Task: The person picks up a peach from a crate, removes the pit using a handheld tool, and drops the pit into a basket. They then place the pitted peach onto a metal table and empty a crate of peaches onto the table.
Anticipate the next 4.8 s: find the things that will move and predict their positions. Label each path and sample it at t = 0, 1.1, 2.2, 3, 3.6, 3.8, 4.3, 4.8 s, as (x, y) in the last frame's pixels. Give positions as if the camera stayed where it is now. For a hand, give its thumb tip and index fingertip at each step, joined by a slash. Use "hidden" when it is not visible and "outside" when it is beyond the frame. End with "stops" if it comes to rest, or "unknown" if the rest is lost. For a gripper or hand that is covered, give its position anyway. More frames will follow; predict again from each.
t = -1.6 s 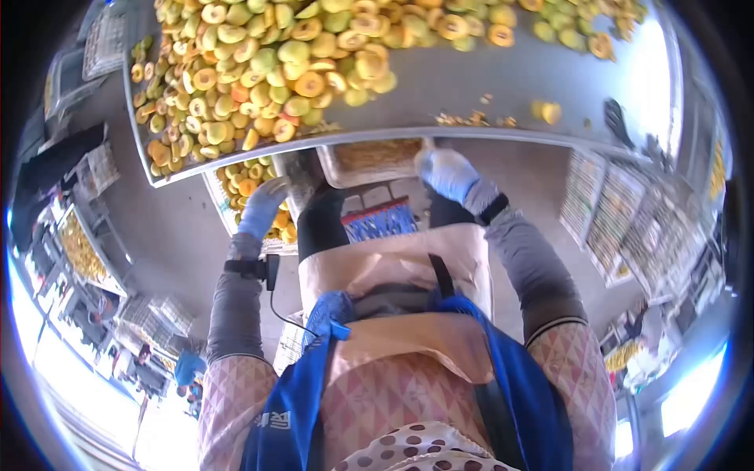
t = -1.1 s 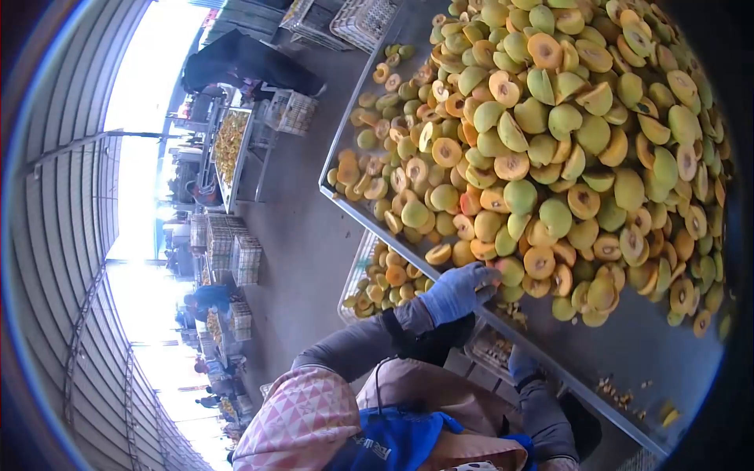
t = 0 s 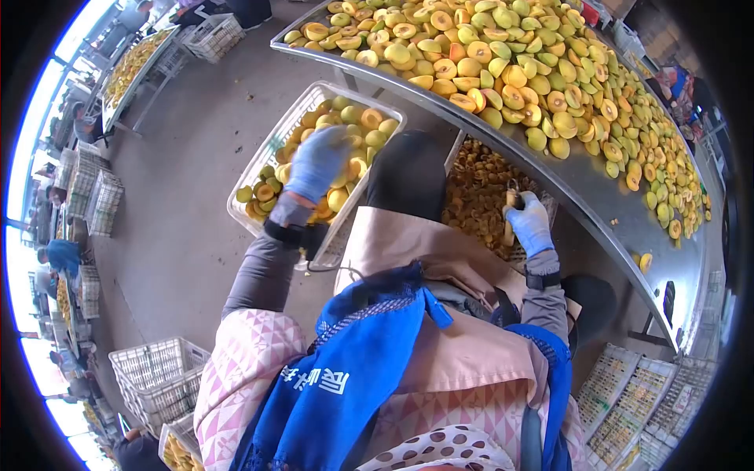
pitting knife: (512, 197) (477, 183) (485, 190) (479, 194) (480, 192) (475, 192) (481, 192) (483, 194)
left hand: (351, 141)/(349, 133) (348, 142)/(325, 120) (311, 211)/(306, 198) (304, 253)/(309, 251) (271, 205)/(275, 194) (284, 218)/(288, 210) (284, 223)/(282, 205) (297, 248)/(287, 241)
right hand: (506, 208)/(515, 203) (472, 190)/(478, 184) (479, 201)/(485, 193) (474, 202)/(479, 193) (475, 202)/(480, 193) (473, 203)/(478, 192) (476, 203)/(482, 193) (479, 204)/(484, 195)

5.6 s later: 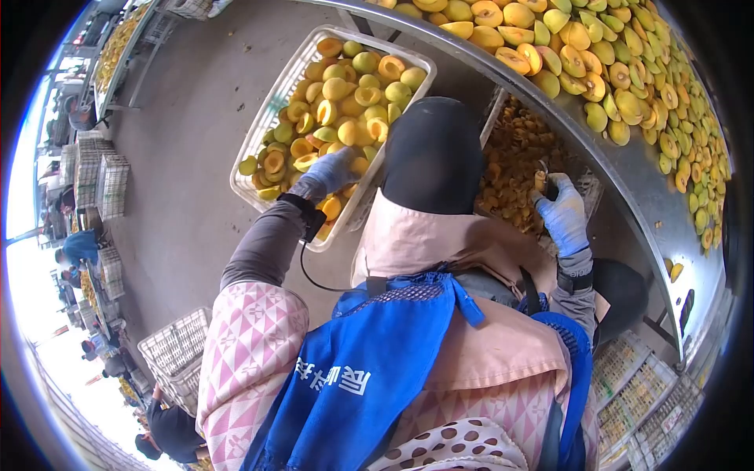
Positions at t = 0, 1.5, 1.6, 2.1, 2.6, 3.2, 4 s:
pitting knife: (543, 180) (642, 190) (638, 183) (663, 177) (671, 172) (635, 191) (631, 181)
peach half: (630, 106) (630, 106) (631, 109) (637, 138) (647, 113) (611, 158) (625, 161)
left hand: (357, 172)/(350, 157) (635, 108)/(645, 93) (640, 116)/(648, 99) (645, 164)/(668, 151) (668, 122)/(666, 106) (646, 150)/(639, 155) (656, 168)/(653, 154)
right hand: (536, 192)/(545, 182) (638, 197)/(641, 184) (635, 190)/(638, 181) (657, 170)/(655, 170) (669, 174)/(659, 170) (631, 202)/(633, 201) (623, 191)/(626, 180)

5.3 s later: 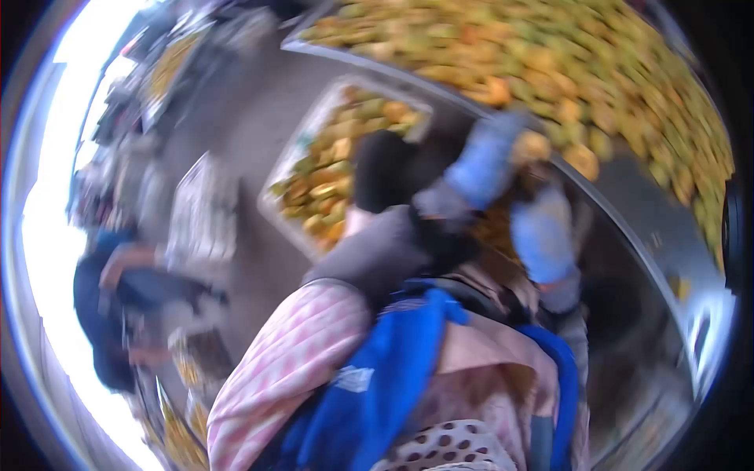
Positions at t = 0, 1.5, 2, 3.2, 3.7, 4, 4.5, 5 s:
pitting knife: (534, 179) (537, 183) (540, 188) (540, 192) (550, 201) (553, 209) (553, 213) (603, 216)
peach half: (531, 148) (556, 168) (560, 174) (551, 173) (548, 182) (535, 165) hidden hidden
left hand: (536, 146)/(540, 137) (550, 135)/(550, 148) (560, 137)/(561, 159) (551, 136)/(555, 157) (552, 149)/(552, 163) (529, 123)/(544, 143) (391, 85)/(383, 74) (594, 176)/(587, 156)
right hand: (517, 195)/(522, 176) (521, 204)/(523, 187) (525, 205)/(526, 199) (535, 219)/(553, 197) (547, 209)/(539, 205) (560, 220)/(538, 227) (549, 224)/(557, 226) (597, 227)/(604, 227)

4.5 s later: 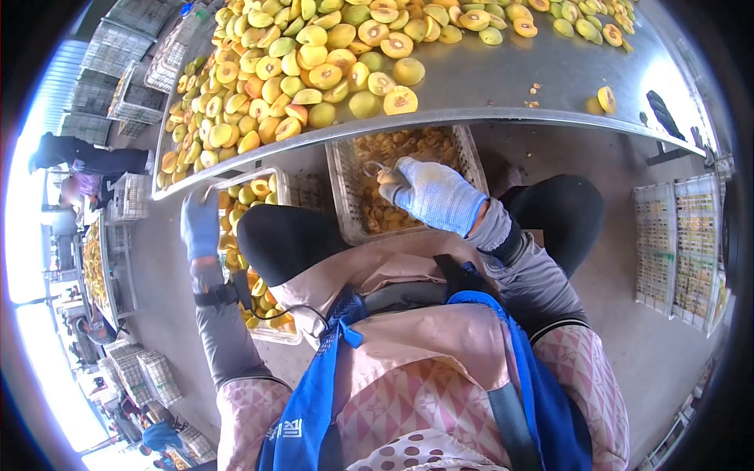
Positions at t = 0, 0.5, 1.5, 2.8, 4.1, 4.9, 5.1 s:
pitting knife: (384, 175) (424, 135) (402, 140) (376, 157) (381, 161) (391, 188) (387, 199)
peach half: (401, 101) (414, 96) (382, 151) (376, 137) (379, 140) (226, 186) hidden
left hand: (214, 190)/(206, 186) (416, 103)/(400, 93) (381, 154)/(376, 126) (339, 106)/(372, 120) (352, 106)/(376, 123) (205, 172)/(221, 167) (194, 215)/(197, 213)
right hand: (385, 189)/(402, 179) (421, 151)/(438, 141) (399, 150)/(410, 130) (388, 183)/(398, 167) (376, 175)/(383, 160) (404, 203)/(402, 184) (407, 210)/(406, 192)

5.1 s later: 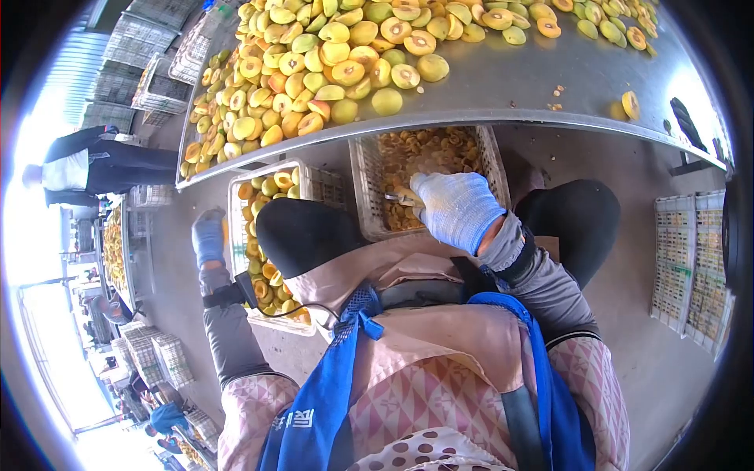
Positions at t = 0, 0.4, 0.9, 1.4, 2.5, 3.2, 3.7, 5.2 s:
pitting knife: (404, 198) (409, 170) (430, 133) (433, 128) (426, 129) (411, 143) (397, 160) (399, 172)
peach half: (388, 101) (389, 99) (387, 91) (409, 128) (386, 139) (400, 132) (389, 147) (396, 149)
left hand: (216, 205)/(219, 204) (375, 105)/(372, 89) (368, 75)/(395, 79) (387, 110)/(410, 97) (356, 110)/(393, 113) (387, 127)/(400, 116) (365, 122)/(389, 123) (380, 122)/(390, 126)
right hand: (424, 209)/(424, 191) (419, 187)/(425, 160) (426, 151)/(442, 135) (428, 142)/(446, 123) (414, 148)/(427, 128) (398, 160)/(411, 154) (400, 185)/(414, 167) (394, 200)/(396, 175)

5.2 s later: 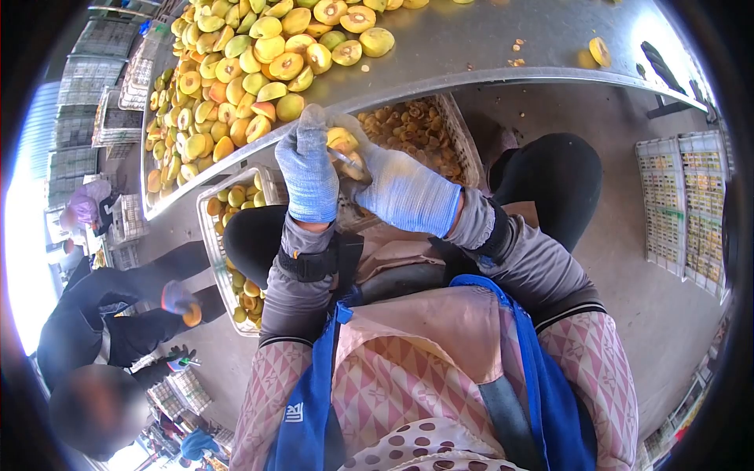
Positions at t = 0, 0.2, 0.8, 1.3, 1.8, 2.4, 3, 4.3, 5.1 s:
pitting knife: (350, 165) (349, 166) (348, 165) (357, 166) (356, 186) (358, 158) (350, 164) (345, 164) (375, 132)
peach half: (341, 142) (342, 143) (343, 142) (324, 143) (313, 145) hidden hidden hidden hidden
left hand: (316, 117)/(331, 117) (314, 108)/(339, 123) (307, 106)/(337, 125) (281, 116)/(330, 116) (284, 122)/(314, 121) (215, 283)/(213, 277) (276, 295)/(268, 293) (201, 197)/(203, 195) (295, 71)/(284, 58)
right hand: (350, 197)/(348, 169) (359, 188)/(360, 175) (339, 197)/(342, 194) (358, 177)/(369, 202) (376, 193)/(370, 180) (353, 178)/(359, 172) (346, 180)/(355, 173) (347, 186)/(349, 171) (368, 154)/(387, 143)

